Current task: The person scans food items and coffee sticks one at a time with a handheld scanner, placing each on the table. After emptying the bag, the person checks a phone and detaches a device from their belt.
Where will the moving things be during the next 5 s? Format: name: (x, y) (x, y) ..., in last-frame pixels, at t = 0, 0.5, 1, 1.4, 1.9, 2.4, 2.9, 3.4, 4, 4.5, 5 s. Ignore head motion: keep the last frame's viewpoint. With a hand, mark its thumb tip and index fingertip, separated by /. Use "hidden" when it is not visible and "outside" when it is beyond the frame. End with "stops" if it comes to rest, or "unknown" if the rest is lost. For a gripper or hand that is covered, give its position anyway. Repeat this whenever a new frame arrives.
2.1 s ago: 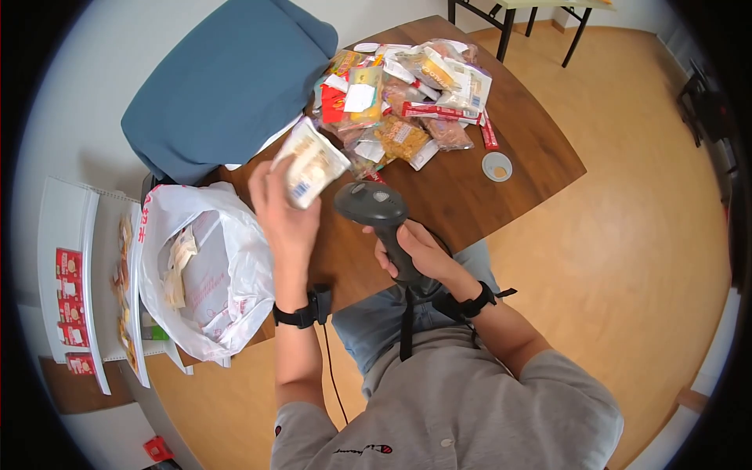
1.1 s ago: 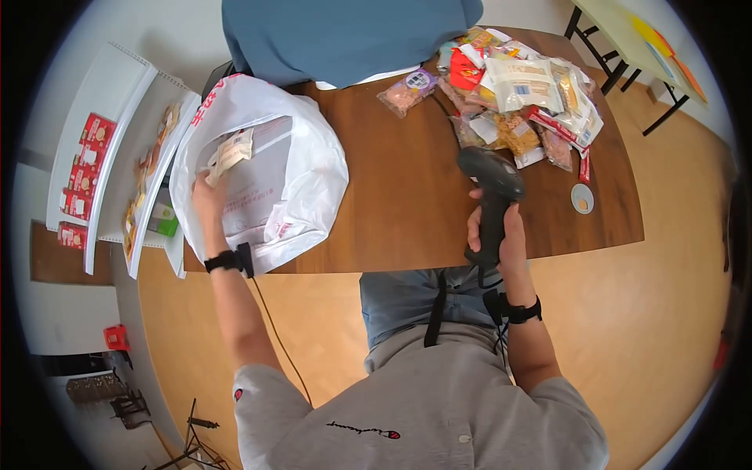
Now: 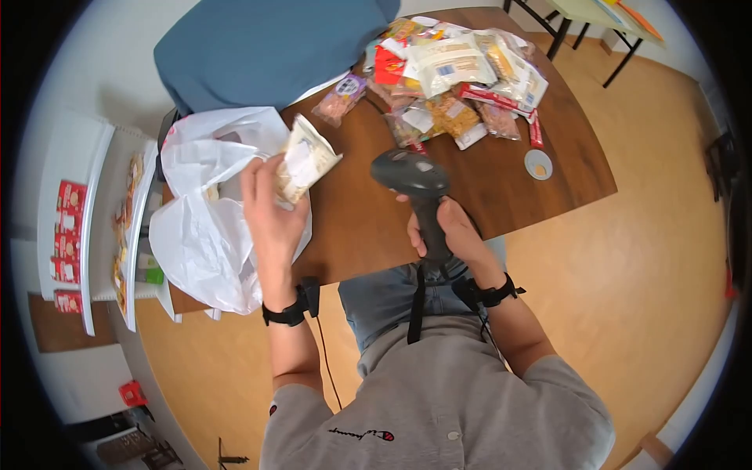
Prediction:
white and cream snack packet: (303, 160) (334, 176) (314, 219) (405, 27) (384, 57) stops
white and cream snack packet: (197, 186) (197, 186) (197, 186) (197, 186) (197, 186) (188, 204) (182, 219) (186, 177) (379, 140) (355, 131) (448, 31)
white plastic shopping bag: (223, 211) (223, 211) (223, 211) (223, 211) (237, 203) (205, 228) (199, 230) (214, 212) stops
left hand: (294, 201)/(277, 161) (325, 213)/(319, 176) (305, 249)/(297, 229) (390, 40)/(366, 24) (223, 189)/(207, 180) (198, 198)/(188, 186) (205, 224)/(185, 206) (200, 187)/(162, 169) (348, 178)/(351, 124) (339, 163)/(324, 116) (454, 29)/(408, 12)
right hand: (446, 199)/(401, 198) (432, 200)/(397, 207) (442, 191)/(402, 196) (446, 186)/(407, 189) (448, 187)/(407, 191) (453, 184)/(407, 187) (450, 183)/(407, 187) (451, 187)/(409, 188) (450, 201)/(408, 199) (450, 196)/(409, 192) (451, 190)/(411, 187)

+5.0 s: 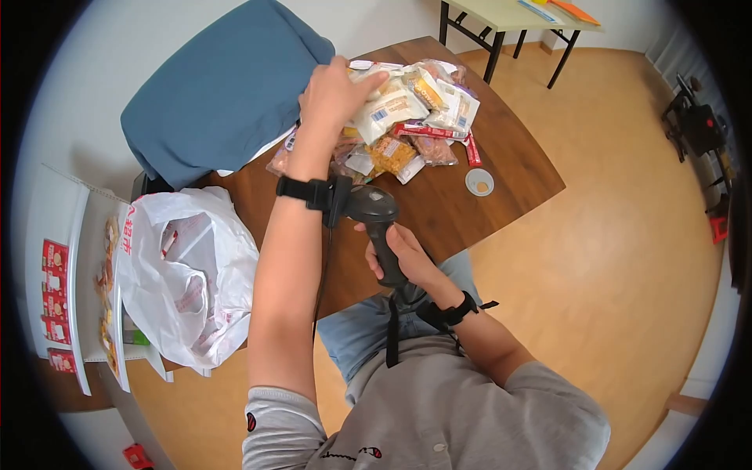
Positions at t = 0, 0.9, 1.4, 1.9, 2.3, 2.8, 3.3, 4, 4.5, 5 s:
white stick bundle with red band: (169, 241) (172, 239) (161, 243) (252, 226) (312, 212) (290, 188) (326, 168) stops
left hand: (377, 75)/(337, 65) (171, 242)/(167, 241) (164, 250)/(165, 243) (240, 254)/(237, 247) (294, 230)/(292, 233) (275, 203)/(280, 205) (323, 191)/(324, 187) (346, 391)/(349, 387) (351, 389)/(350, 375) (353, 383)/(352, 368)

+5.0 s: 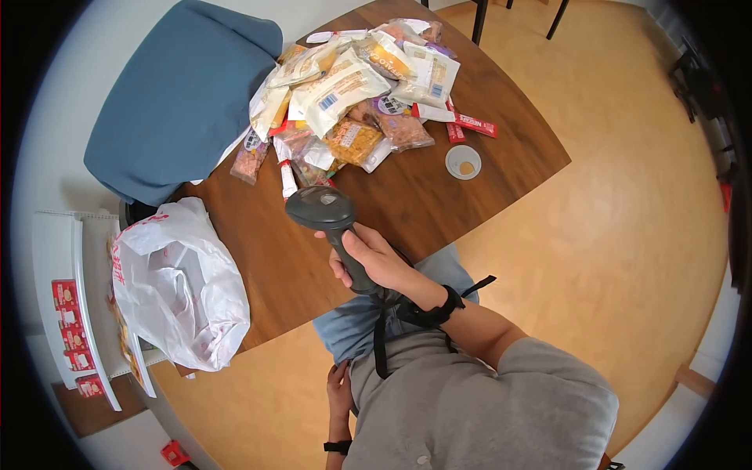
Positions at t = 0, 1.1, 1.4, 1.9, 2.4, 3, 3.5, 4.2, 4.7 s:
smartphone in orange case: hidden (345, 371) (347, 368) (330, 385) (334, 384) (296, 394) (299, 393) (344, 362) hidden
left hand: (348, 375)/(347, 360) (343, 374)/(336, 363) (346, 382)/(340, 367) (326, 404)/(321, 391) (335, 397)/(330, 384) (286, 404)/(301, 383) (297, 400)/(305, 382) (350, 366)/(335, 352) (362, 360)/(353, 350)

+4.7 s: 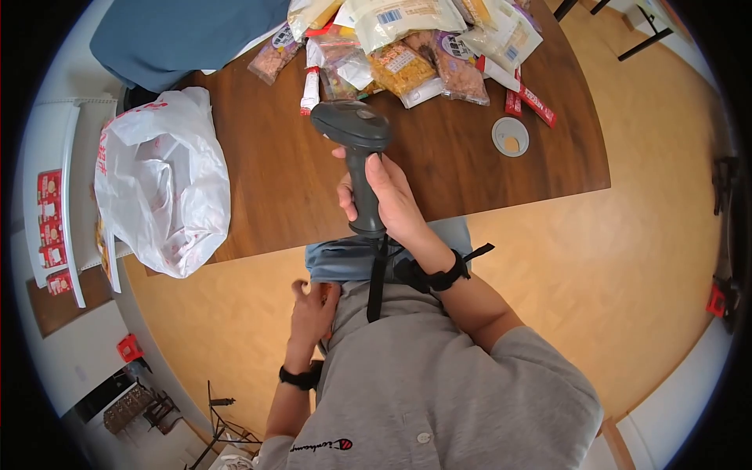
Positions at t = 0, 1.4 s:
black handheld barcode scanner: (358, 152) (334, 170)
right hand: (375, 151)/(337, 155) (334, 193)/(341, 162)

